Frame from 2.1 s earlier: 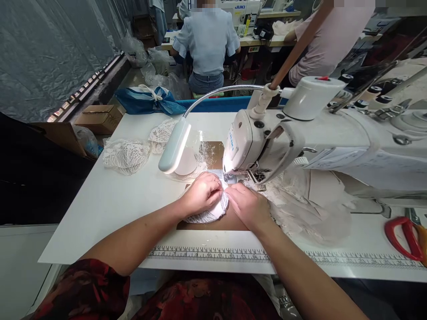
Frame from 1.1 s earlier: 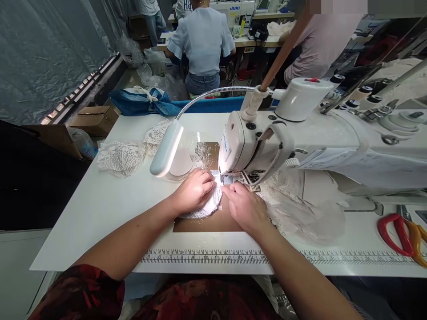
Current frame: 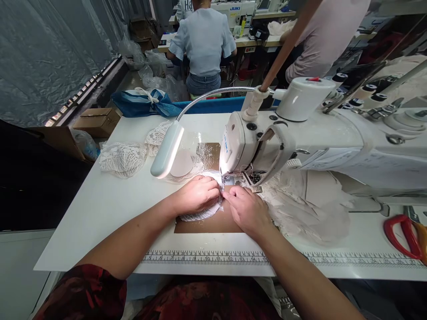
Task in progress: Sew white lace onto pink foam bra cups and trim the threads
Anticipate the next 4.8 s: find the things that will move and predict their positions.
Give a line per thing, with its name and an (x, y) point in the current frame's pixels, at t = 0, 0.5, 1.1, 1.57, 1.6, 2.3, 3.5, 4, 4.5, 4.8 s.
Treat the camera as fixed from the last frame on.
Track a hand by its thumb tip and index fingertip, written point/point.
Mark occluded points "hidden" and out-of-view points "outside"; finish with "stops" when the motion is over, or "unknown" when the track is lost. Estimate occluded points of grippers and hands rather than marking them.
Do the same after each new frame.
pink foam bra cup with white lace: (203, 198) (204, 203) (205, 201) (207, 195) (207, 195) (206, 184) stops
left hand: (218, 197)/(214, 197) (224, 198)/(217, 198) (221, 198)/(226, 195) (218, 194)/(224, 189) (218, 193)/(224, 189) (214, 187)/(219, 181) (215, 205)/(223, 193) (214, 200)/(220, 189) (211, 202)/(218, 198) (210, 202)/(220, 197)
right hand: (233, 198)/(223, 197) (234, 199)/(228, 201) (236, 198)/(225, 196) (235, 196)/(224, 192) (235, 196)/(225, 192) (234, 195)/(222, 187) (237, 201)/(224, 195) (237, 199)/(224, 188) (238, 203)/(223, 197) (235, 203)/(223, 202)

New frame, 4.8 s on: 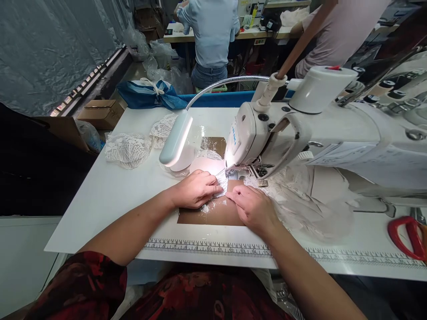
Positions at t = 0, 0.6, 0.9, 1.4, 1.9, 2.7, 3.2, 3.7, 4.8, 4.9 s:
pink foam bra cup with white lace: (209, 177) (209, 176) (209, 174) (209, 172) (207, 164) (207, 186) (207, 185) (206, 183) (209, 189) (210, 189)
left hand: (213, 195)/(223, 191) (215, 197)/(224, 194) (219, 193)/(226, 187) (220, 190)/(227, 181) (218, 182)/(227, 177) (223, 192)/(222, 186) (226, 194)/(228, 183) (214, 193)/(212, 198) (219, 201)/(220, 200) (221, 201)/(223, 197)
right hand: (238, 197)/(226, 196) (240, 199)/(224, 195) (239, 200)/(226, 199) (240, 197)/(227, 194) (241, 193)/(226, 183) (241, 194)/(227, 187) (238, 195)/(226, 188) (239, 194)/(228, 187) (240, 212)/(229, 206) (242, 210)/(230, 206)

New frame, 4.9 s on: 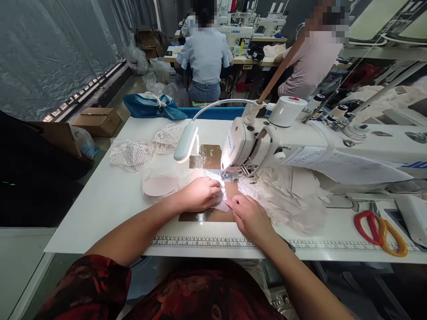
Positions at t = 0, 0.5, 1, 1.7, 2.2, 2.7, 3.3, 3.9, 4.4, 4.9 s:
pink foam bra cup with white lace: (209, 189) (207, 184) (204, 175) (202, 171) (214, 217) (213, 222) (211, 215) (213, 216) stops
small dark thread snips: (290, 245) hidden hidden hidden hidden (256, 214) (238, 199) (238, 192) (223, 198) (223, 199)
left hand: (219, 199)/(220, 196) (219, 197)/(223, 187) (213, 187)/(220, 184) (212, 182)/(214, 171) (216, 231)/(227, 222) (216, 210)/(223, 198) (218, 196)/(214, 199) (218, 195)/(214, 199) (219, 196)/(218, 199) (219, 196)/(219, 200)
right hand: (237, 208)/(226, 205) (235, 205)/(226, 203) (231, 196)/(223, 194) (258, 224)/(250, 212) (269, 229)/(259, 219) (250, 214)/(242, 207) (229, 200)/(225, 194) (236, 199)/(232, 183) (225, 202)/(223, 190) (226, 202)/(223, 190)

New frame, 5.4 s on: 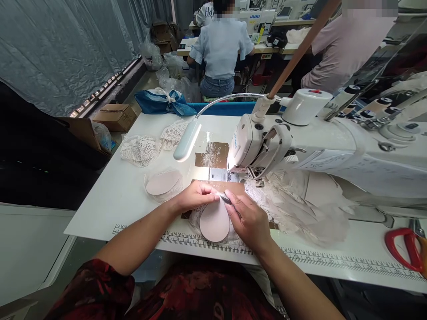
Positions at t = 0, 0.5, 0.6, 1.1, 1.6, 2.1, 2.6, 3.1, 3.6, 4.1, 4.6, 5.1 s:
pink foam bra cup with white lace: (215, 220) (216, 221) (217, 223) (218, 224) (214, 224) (214, 223) (214, 224) (213, 229) (212, 230) (210, 226) (209, 222) (208, 220)
small dark thread snips: (226, 199) (225, 197) (224, 198) (238, 202) (243, 203) (232, 202) (232, 201) (230, 206) (228, 205) (221, 225) (238, 207) (230, 199)
left hand: (224, 197)/(224, 201) (225, 199)/(220, 206) (225, 200)/(218, 208) (221, 199)/(222, 203) (227, 200)/(224, 205) (223, 197)/(226, 202) (224, 199)/(225, 205) (226, 205)/(224, 210) (226, 206)/(222, 211) (225, 201)/(218, 206) (221, 190)/(212, 200) (219, 189)/(217, 192)
right hand: (229, 204)/(226, 191) (228, 202)/(224, 188) (228, 203)/(223, 190) (231, 203)/(228, 187) (234, 203)/(232, 187) (232, 205)/(229, 192) (231, 204)/(228, 191) (233, 205)/(227, 202) (232, 204)/(227, 204) (225, 223)/(224, 226) (232, 208)/(226, 197) (227, 203)/(222, 193)

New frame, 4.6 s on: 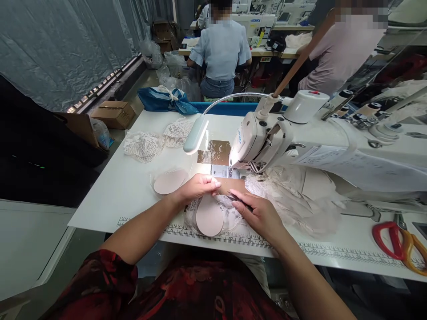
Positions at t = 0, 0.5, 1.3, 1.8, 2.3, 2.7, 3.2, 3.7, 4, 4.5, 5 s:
pink foam bra cup with white lace: (211, 214) (210, 213) (216, 205) (219, 189) (213, 187) (214, 183) stops
small dark thread snips: (239, 201) (231, 193) hidden hidden hidden hidden hidden hidden hidden hidden hidden
left hand: (224, 184)/(215, 194) (222, 182)/(220, 186) (215, 189)/(223, 184) (224, 190)/(230, 188) (220, 186)/(223, 182) (224, 181)/(229, 175) (226, 185)/(220, 187) (224, 181)/(218, 183) (219, 184)/(229, 180) (219, 184)/(227, 180) (218, 184)/(226, 178)
right hand: (233, 202)/(227, 191) (229, 196)/(224, 188) (233, 199)/(229, 195) (237, 191)/(234, 192) (237, 189)/(230, 189) (238, 189)/(230, 186) (238, 196)/(230, 197) (245, 192)/(230, 181) stops

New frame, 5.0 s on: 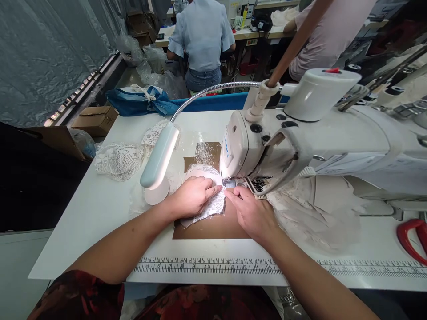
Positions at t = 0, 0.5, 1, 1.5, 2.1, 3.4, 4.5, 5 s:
pink foam bra cup with white lace: (204, 193) (204, 192) (205, 192) (205, 189) (205, 188) (200, 224) (212, 211) (212, 204)
small dark thread snips: hidden hidden hidden hidden hidden (241, 199) (231, 217) (229, 212)
left hand: (211, 197)/(220, 188) (212, 197)/(220, 189) (212, 196)/(220, 188) (212, 191)/(220, 181) (211, 190)/(218, 183) (204, 228)/(209, 212) (217, 211)/(221, 202) (217, 207)/(222, 196)
right hand: (242, 203)/(225, 191) (238, 208)/(222, 201) (238, 207)/(222, 201) (239, 203)/(224, 195) (240, 207)/(225, 200) (245, 203)/(242, 204) (242, 215)/(225, 206) (242, 212)/(227, 205)

